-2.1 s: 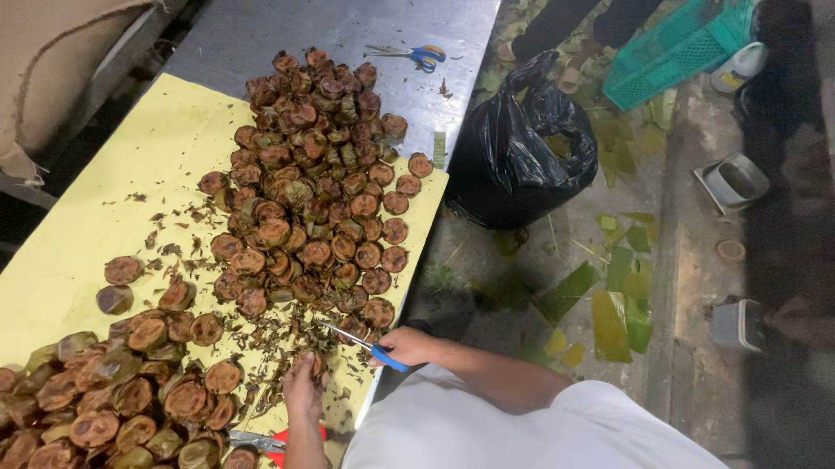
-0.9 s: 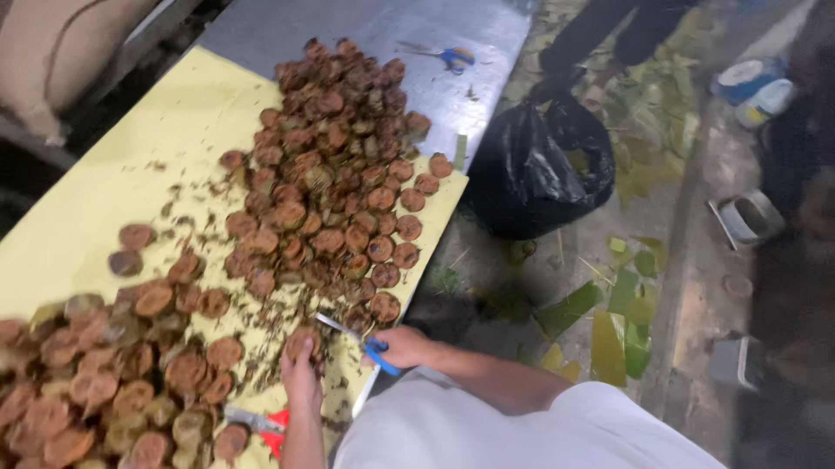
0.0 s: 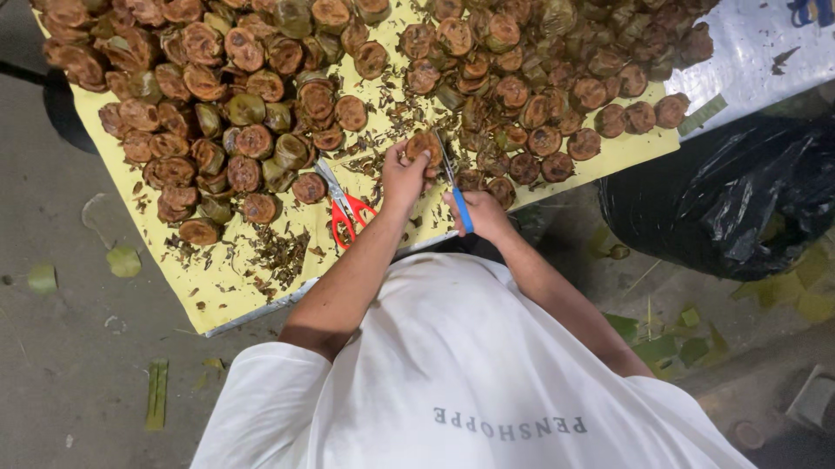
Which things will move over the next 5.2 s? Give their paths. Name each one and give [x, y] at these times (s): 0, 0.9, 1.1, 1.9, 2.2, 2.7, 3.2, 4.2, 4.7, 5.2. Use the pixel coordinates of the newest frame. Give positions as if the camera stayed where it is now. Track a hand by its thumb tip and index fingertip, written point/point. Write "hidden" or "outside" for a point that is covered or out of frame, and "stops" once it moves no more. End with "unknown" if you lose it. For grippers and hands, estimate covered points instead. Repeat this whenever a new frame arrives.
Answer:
blue-handled scissors: [455, 190] [478, 186] [478, 191] [516, 174] [531, 216] [496, 202] [454, 188] [440, 184] stops
round brown leaf-wrapped cake: [423, 149] [433, 151] [437, 155] [334, 113] hidden hidden hidden hidden hidden hidden
round brown leaf-wrapped cake: [470, 181] [470, 181] [470, 181] [470, 181] [478, 180] [427, 159] [399, 149] [406, 150] [397, 149] [404, 146]
left hand: [427, 153]/[414, 143] [420, 156]/[415, 142] [423, 158]/[419, 145] [390, 153]/[392, 155] [478, 191]/[466, 162] [426, 157]/[431, 150] [402, 149]/[391, 131] [410, 152]/[402, 135] [399, 148]/[400, 142] [407, 148]/[402, 136]
right hand: [445, 196]/[455, 216] [470, 197]/[489, 214] [466, 202]/[481, 210] [509, 184]/[502, 200] [515, 225]/[514, 235] [487, 219]/[493, 220] [449, 206]/[459, 203] [432, 197]/[447, 205] [435, 195]/[442, 209] [428, 189]/[434, 208]

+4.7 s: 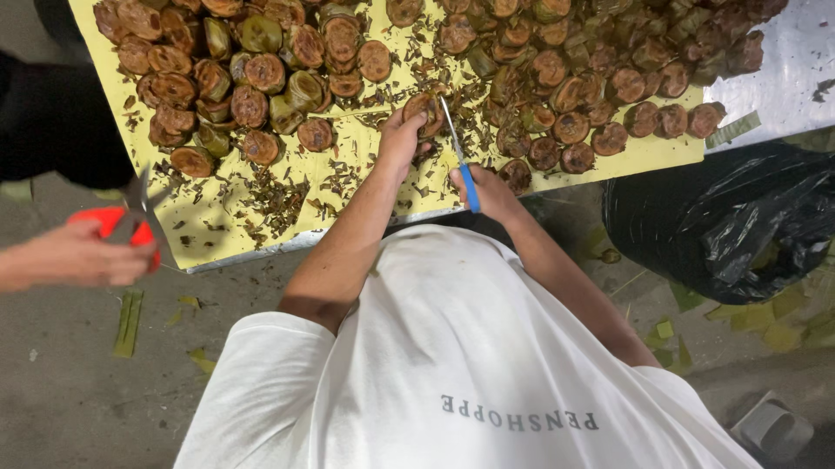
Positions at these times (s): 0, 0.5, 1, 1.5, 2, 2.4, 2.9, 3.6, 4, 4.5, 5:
blue-handled scissors: [463, 164] [462, 160] [471, 162] [485, 159] [496, 157] [482, 155] [489, 166] [489, 162] [482, 169] [487, 162] [499, 160]
round brown leaf-wrapped cake: [424, 115] [433, 113] [432, 107] [440, 119] [424, 118] [447, 104] [436, 99] [449, 133] [453, 144] [452, 137] [464, 126]
left hand: [423, 115]/[426, 108] [433, 115]/[429, 102] [429, 107]/[425, 96] [437, 120]/[438, 107] [424, 114]/[423, 104] [439, 128]/[438, 81] [439, 108]/[420, 89] [447, 123]/[445, 120] [452, 134]/[449, 134] [451, 131]/[447, 136] [448, 113]/[457, 119]
right hand: [455, 172]/[457, 188] [449, 164]/[450, 186] [460, 166]/[462, 189] [476, 169]/[486, 187] [482, 164]/[489, 187] [468, 170]/[476, 173] [474, 179]/[488, 192] [479, 184]/[504, 171] [470, 188]/[497, 183] [476, 177]/[493, 197] [485, 173]/[492, 189]

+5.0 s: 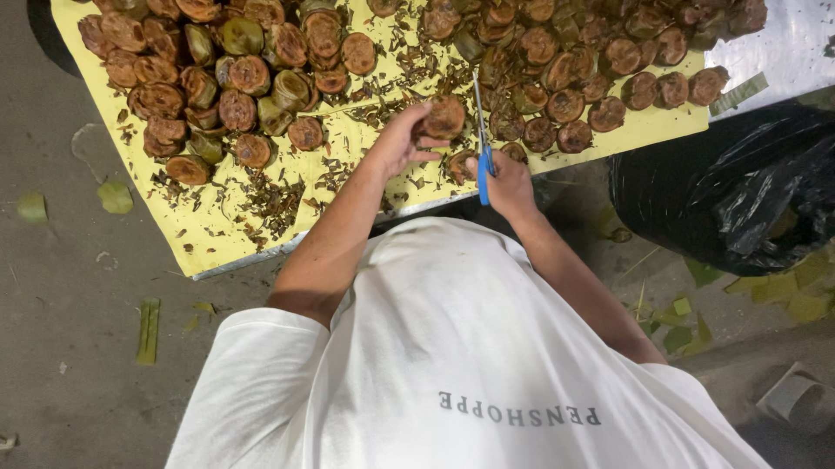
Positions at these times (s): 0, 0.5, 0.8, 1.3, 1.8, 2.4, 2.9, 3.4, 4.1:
blue-handled scissors: [484, 149] [479, 197] [546, 219] [524, 203] [499, 165] [480, 137] [483, 164] [489, 159] [495, 166]
round brown leaf-wrapped cake: [444, 117] [432, 130] hidden hidden hidden hidden hidden hidden hidden
round brown leaf-wrapped cake: [462, 165] [462, 165] [462, 165] [488, 141] [472, 93] [469, 86] [441, 112] [451, 122] [448, 139]
left hand: [428, 106]/[440, 111] [423, 102]/[436, 115] [459, 146]/[447, 139] [464, 146]/[469, 130] [466, 99]/[458, 80] [464, 100]/[455, 89] [435, 121]/[435, 111] [436, 130]/[438, 113] [436, 140]/[442, 128]
right hand: [471, 163]/[481, 178] [473, 212]/[484, 222] [532, 219]/[533, 235] [509, 208]/[513, 218] [486, 182]/[503, 189] [469, 147]/[472, 170] [472, 171]/[475, 191] [477, 174]/[489, 187] [487, 182]/[504, 187]

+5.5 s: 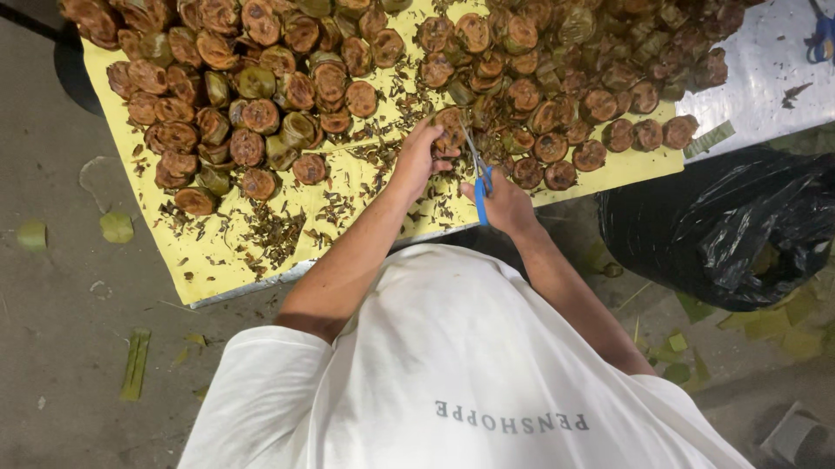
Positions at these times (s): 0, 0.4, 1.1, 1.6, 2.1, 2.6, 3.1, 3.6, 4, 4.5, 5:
blue-handled scissors: [479, 176] [478, 174] [479, 192] [483, 185] [483, 186] [486, 178] [478, 185] [464, 177] [469, 181] [470, 198] [572, 246]
round brown leaf-wrapped cake: [447, 130] [445, 128] [440, 144] [443, 159] [438, 160] [435, 149] [431, 150] [433, 129] [438, 124] [434, 129] hidden
left hand: [436, 126]/[440, 117] [433, 127]/[442, 123] [426, 137]/[438, 143] [430, 146]/[438, 160] [436, 162]/[439, 148] [427, 147]/[431, 142] [425, 142]/[431, 138] [405, 107]/[438, 111] [401, 103]/[435, 97] [422, 108]/[436, 111] [497, 207]/[485, 195]
right hand: [464, 188]/[487, 186] [468, 183]/[476, 200] [469, 202]/[484, 216] [472, 197]/[491, 209] [474, 197]/[486, 213] [477, 191]/[488, 205] [466, 197]/[479, 212] [455, 193]/[468, 199] [454, 190]/[465, 193] [459, 211]/[468, 220] [557, 246]/[553, 258]

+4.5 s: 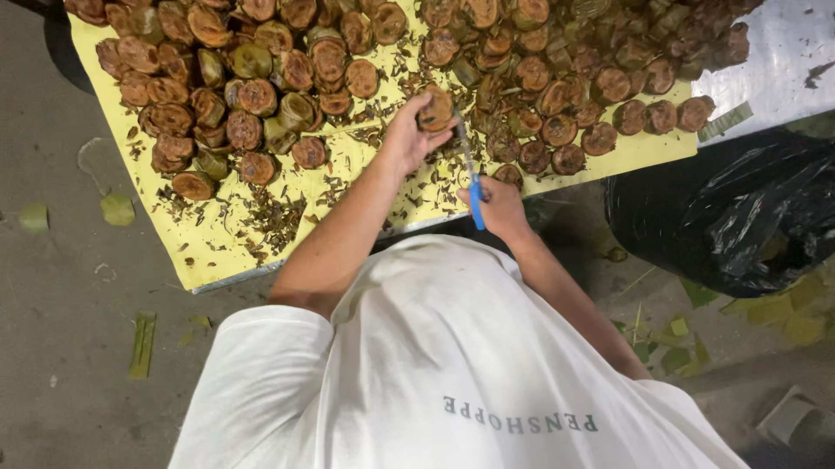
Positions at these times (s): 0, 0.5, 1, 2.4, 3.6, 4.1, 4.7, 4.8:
blue-handled scissors: [474, 180] [577, 227] [518, 228] [486, 173] [473, 164] [478, 164] [470, 157] [498, 139]
round brown leaf-wrapped cake: [508, 177] [508, 177] [506, 187] [439, 150] [430, 151] [433, 147] [445, 110] [447, 103]
left hand: [422, 87]/[437, 90] [500, 189]/[487, 176] [471, 178]/[460, 180] [433, 144]/[426, 126] [443, 146]/[430, 136] [445, 148]/[429, 134] [408, 92]/[426, 75] [408, 91]/[427, 68]
right hand: [462, 194]/[472, 203] [561, 228]/[558, 240] [510, 236]/[518, 245] [475, 184]/[483, 198] [465, 186]/[488, 174] [472, 184]/[480, 193] [462, 175]/[472, 181] [470, 160]/[474, 167]

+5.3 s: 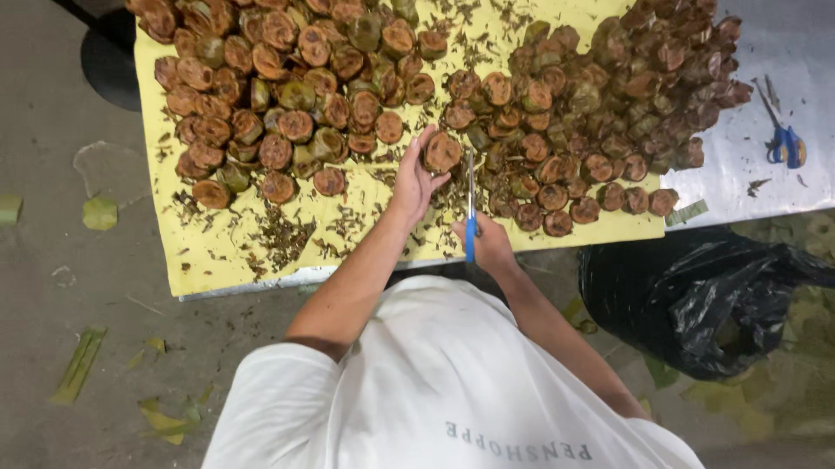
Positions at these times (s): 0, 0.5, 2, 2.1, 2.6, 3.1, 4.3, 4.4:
blue-handled scissors: [471, 216] [487, 220] [447, 213] [443, 204] [441, 200] [453, 204] [459, 215] [453, 211]
round brown leaf-wrapped cake: [441, 151] [419, 155] hidden hidden hidden hidden hidden hidden
round brown leaf-wrapped cake: hidden hidden [379, 183] [380, 164] [404, 176] [408, 176] [373, 156] [384, 160]
left hand: [412, 135]/[432, 120] [408, 130]/[419, 136] [390, 176]/[378, 162] [391, 173]/[374, 156] [417, 180]/[400, 153] [412, 177]/[402, 163] [375, 153]/[369, 146] [388, 160]/[377, 149]
right hand: [453, 226]/[462, 232] [475, 235]/[479, 246] [436, 228]/[449, 231] [432, 224]/[453, 224] [427, 216]/[450, 206] [441, 214]/[453, 212] [448, 224]/[458, 235] [442, 224]/[459, 230]

